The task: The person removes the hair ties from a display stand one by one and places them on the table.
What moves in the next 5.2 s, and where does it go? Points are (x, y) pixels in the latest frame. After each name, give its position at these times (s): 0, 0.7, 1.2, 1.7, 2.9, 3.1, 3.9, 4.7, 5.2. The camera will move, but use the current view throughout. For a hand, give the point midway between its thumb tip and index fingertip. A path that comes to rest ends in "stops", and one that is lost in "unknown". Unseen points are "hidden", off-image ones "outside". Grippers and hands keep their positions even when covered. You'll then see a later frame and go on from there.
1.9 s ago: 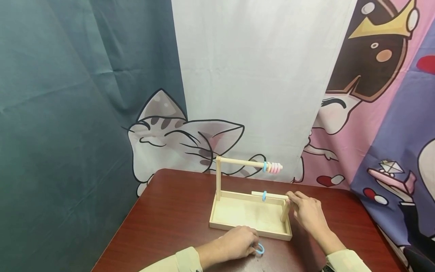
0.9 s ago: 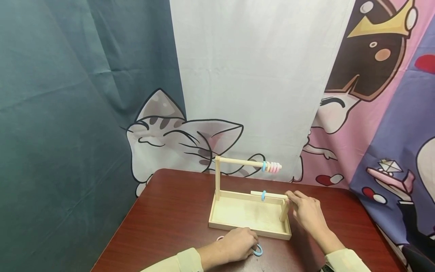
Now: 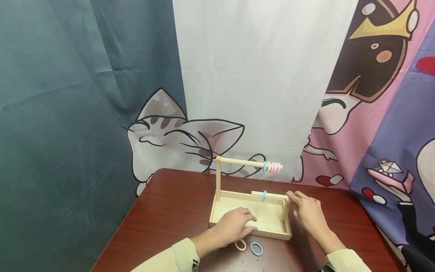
blue hair tie: (264, 196) (264, 196) (264, 196) (264, 196) (259, 194) (256, 194) (251, 193) (249, 205) (254, 215)
left hand: (256, 226) (249, 202) (252, 196) (259, 196) (262, 194) (259, 194) (254, 191) (250, 207) (258, 217)

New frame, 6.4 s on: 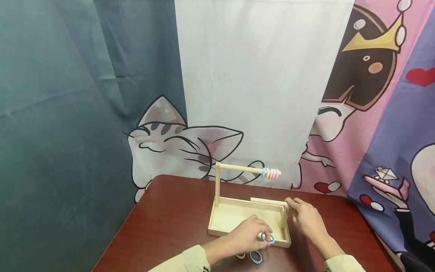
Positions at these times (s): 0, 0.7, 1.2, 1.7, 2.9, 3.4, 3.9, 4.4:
blue hair tie: (268, 239) (274, 251) (278, 259) (279, 268) (277, 263) stops
left hand: (269, 247) (274, 258) (278, 263) outside (280, 263) (271, 240) (256, 221) (241, 204)

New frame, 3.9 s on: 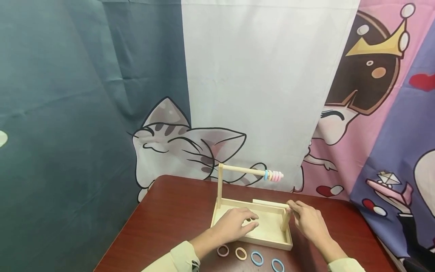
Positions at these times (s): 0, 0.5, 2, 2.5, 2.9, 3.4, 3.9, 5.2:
pink hair tie: (279, 177) (279, 177) (279, 177) (279, 177) (279, 177) (280, 176) (280, 176) (296, 193)
left hand: (258, 222) (243, 205) (223, 166) stops
right hand: (289, 210) (288, 209) (288, 206) (287, 193) (283, 178) (277, 176) (278, 176) (295, 195)

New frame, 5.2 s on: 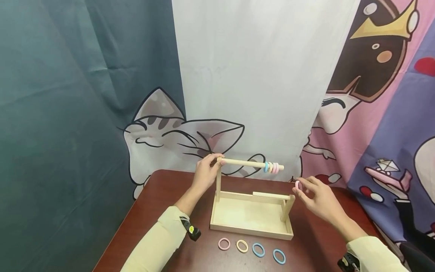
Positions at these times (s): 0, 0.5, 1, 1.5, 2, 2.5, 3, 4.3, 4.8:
pink hair tie: (297, 186) (303, 215) (298, 241) (296, 254) stops
right hand: (296, 188) (303, 219) (296, 244) (292, 258) (292, 260) (296, 247) (299, 192) (276, 169) (279, 168)

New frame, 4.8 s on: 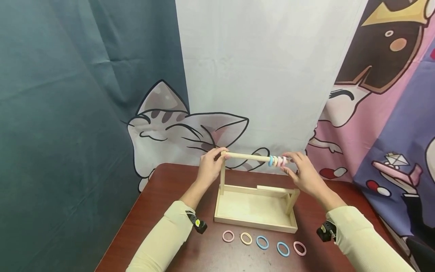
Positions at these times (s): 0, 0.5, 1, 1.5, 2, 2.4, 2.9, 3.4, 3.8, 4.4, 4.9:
pink hair tie: (284, 162) (291, 161) (296, 165) (298, 175) (294, 187) (290, 192) (281, 199) (273, 206) (262, 219) (246, 239) (233, 252)
right hand: (283, 162) (291, 163) (297, 167) (297, 177) (293, 190) (288, 196) (280, 202) (272, 209) (261, 222) (243, 242) (230, 255)

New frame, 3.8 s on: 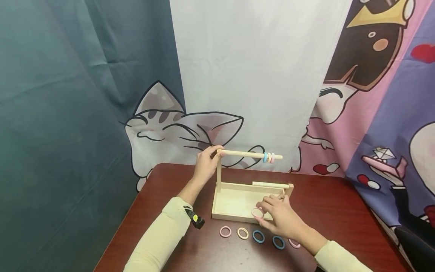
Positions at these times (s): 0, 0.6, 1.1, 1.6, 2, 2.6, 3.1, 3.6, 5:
pink hair tie: (258, 213) (242, 233) (230, 246) (223, 254) (222, 255) (220, 256) stops
right hand: (256, 216) (240, 236) (227, 249) (220, 259) (219, 260) (217, 262) (216, 262) (221, 250) (277, 175)

